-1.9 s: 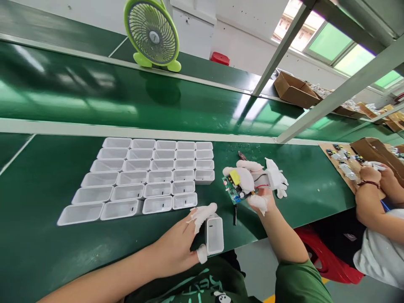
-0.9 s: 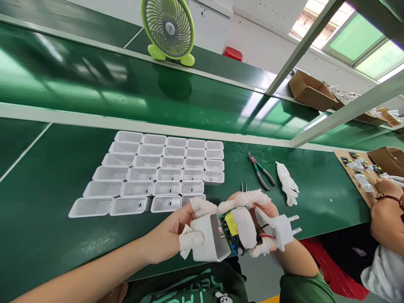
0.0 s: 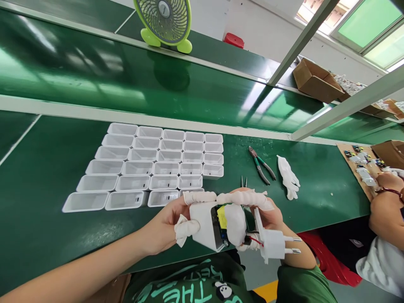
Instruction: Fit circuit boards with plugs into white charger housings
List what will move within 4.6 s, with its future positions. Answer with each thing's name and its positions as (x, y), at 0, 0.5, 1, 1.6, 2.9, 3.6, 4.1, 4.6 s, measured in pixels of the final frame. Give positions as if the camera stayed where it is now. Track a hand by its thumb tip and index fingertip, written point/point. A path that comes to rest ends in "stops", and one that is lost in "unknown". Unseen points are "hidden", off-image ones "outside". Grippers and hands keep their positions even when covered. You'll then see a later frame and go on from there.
white charger housing: (207, 226) (206, 226) (206, 225) (206, 226) (207, 260) (222, 234) (216, 233) (216, 231)
circuit board with white plug: (237, 227) (235, 227) (234, 226) (233, 226) (224, 275) (218, 228) (212, 224) (212, 224)
left hand: (198, 226)/(215, 197) (197, 226)/(211, 198) (200, 226)/(213, 198) (198, 225)/(213, 197) (202, 239)/(224, 211) (199, 240)/(195, 250) (188, 241)/(197, 246) (184, 231)/(193, 228)
right hand: (247, 251)/(235, 198) (243, 250)/(233, 200) (245, 245)/(231, 202) (247, 242)/(232, 202) (227, 288)/(207, 246) (217, 239)/(222, 219) (210, 236)/(218, 219) (211, 236)/(218, 221)

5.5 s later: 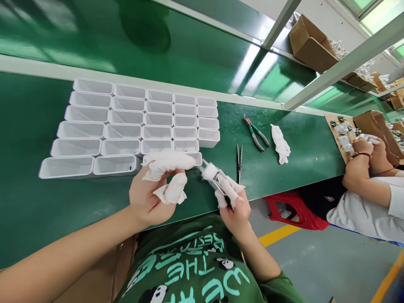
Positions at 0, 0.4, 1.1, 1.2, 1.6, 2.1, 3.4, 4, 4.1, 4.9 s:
white charger housing: (220, 183) (223, 185) (219, 188) (231, 190) (232, 194) (253, 110) (200, 43) stops
circuit board with white plug: (214, 177) (216, 180) (224, 172) (246, 172) (233, 163) (267, 87) (197, 19) stops
white charger housing: (191, 158) (191, 158) (191, 158) (191, 158) (191, 158) (191, 158) (192, 158) (210, 149) stops
left hand: (184, 174)/(196, 167) (184, 173)/(198, 166) (187, 181)/(207, 169) (197, 194)/(216, 172) (199, 207)/(216, 179) (200, 187)/(213, 173) (191, 177)/(201, 173) (193, 165)/(201, 157) (195, 164)/(201, 156) (181, 161)/(188, 162)
right hand: (224, 195)/(224, 181) (224, 200)/(238, 182) (226, 194)/(231, 182) (238, 193)/(233, 179) (242, 190)/(221, 176) (257, 111)/(254, 112) (211, 168)/(218, 174) (230, 159)/(228, 161) (229, 158)/(227, 160) (229, 156)/(228, 157)

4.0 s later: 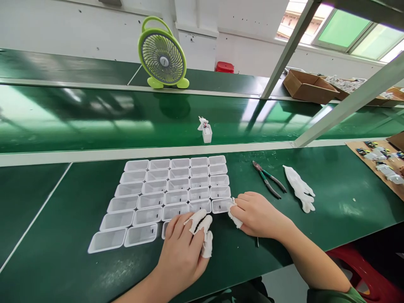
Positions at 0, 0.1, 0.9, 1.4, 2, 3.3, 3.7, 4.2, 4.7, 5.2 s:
white charger housing: (167, 229) (167, 229) (167, 229) (167, 229) (167, 229) (167, 229) (167, 229) (185, 230) (195, 235) (201, 238)
left hand: (205, 231)/(211, 221) (206, 230)/(211, 219) (193, 225)/(200, 223) (193, 223)/(202, 218) (216, 245)/(218, 248) (216, 245)/(219, 242) (216, 249)/(218, 250) (214, 253)/(217, 253) (219, 259)/(221, 261) (194, 246)/(208, 228)
right hand: (242, 214)/(240, 219) (241, 213)/(239, 218) (241, 210)/(239, 213) (242, 210)/(238, 213) (230, 191)/(223, 171) (226, 179)/(223, 160) (225, 184)/(227, 161) (228, 194)/(228, 169) (229, 196)/(224, 175) (226, 225)/(224, 228)

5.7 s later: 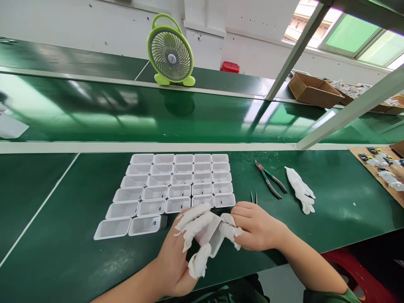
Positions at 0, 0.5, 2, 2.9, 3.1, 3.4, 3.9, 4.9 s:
white charger housing: (211, 235) (224, 235) (210, 247) (217, 244) (217, 241) (218, 246) (217, 245) (213, 235)
left hand: (197, 241)/(208, 213) (221, 249)/(223, 209) (221, 252)/(222, 218) (219, 268)/(218, 216) (219, 265)/(216, 214) (216, 271)/(214, 214) (215, 271)/(214, 213) (211, 256)/(210, 208)
right hand: (229, 231)/(238, 240) (238, 222)/(242, 231) (221, 256)/(224, 255) (215, 269)/(207, 238) (222, 265)/(217, 227) (219, 267)/(217, 235) (219, 266)/(214, 236) (242, 215)/(240, 209)

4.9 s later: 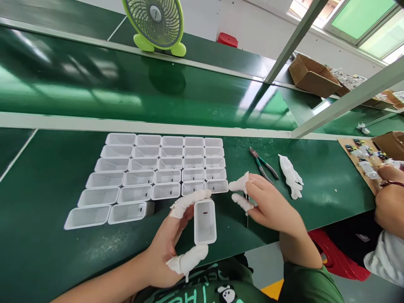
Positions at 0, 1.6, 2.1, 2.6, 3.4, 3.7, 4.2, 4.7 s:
black metal tweezers: (247, 206) (259, 226) (239, 228) (229, 235) (230, 225) (234, 221) (232, 223) (257, 210)
right hand: (236, 201)/(233, 195) (250, 230)/(237, 226) (244, 229)/(230, 229) (224, 223)/(222, 229) (234, 218)/(227, 229) (239, 217)/(231, 228) (238, 217)/(233, 229) (258, 209)/(264, 210)

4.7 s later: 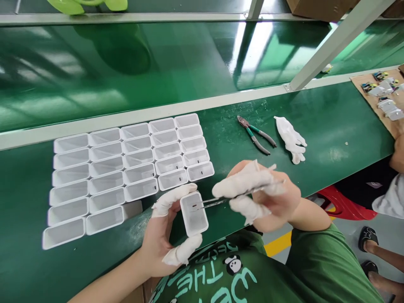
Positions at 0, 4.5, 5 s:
black metal tweezers: (234, 196) (233, 158) (233, 158)
circuit board with white plug: (326, 68) (229, 89) (264, 94)
right hand: (237, 193)/(237, 198) (230, 92)/(235, 86) (258, 116)/(240, 88)

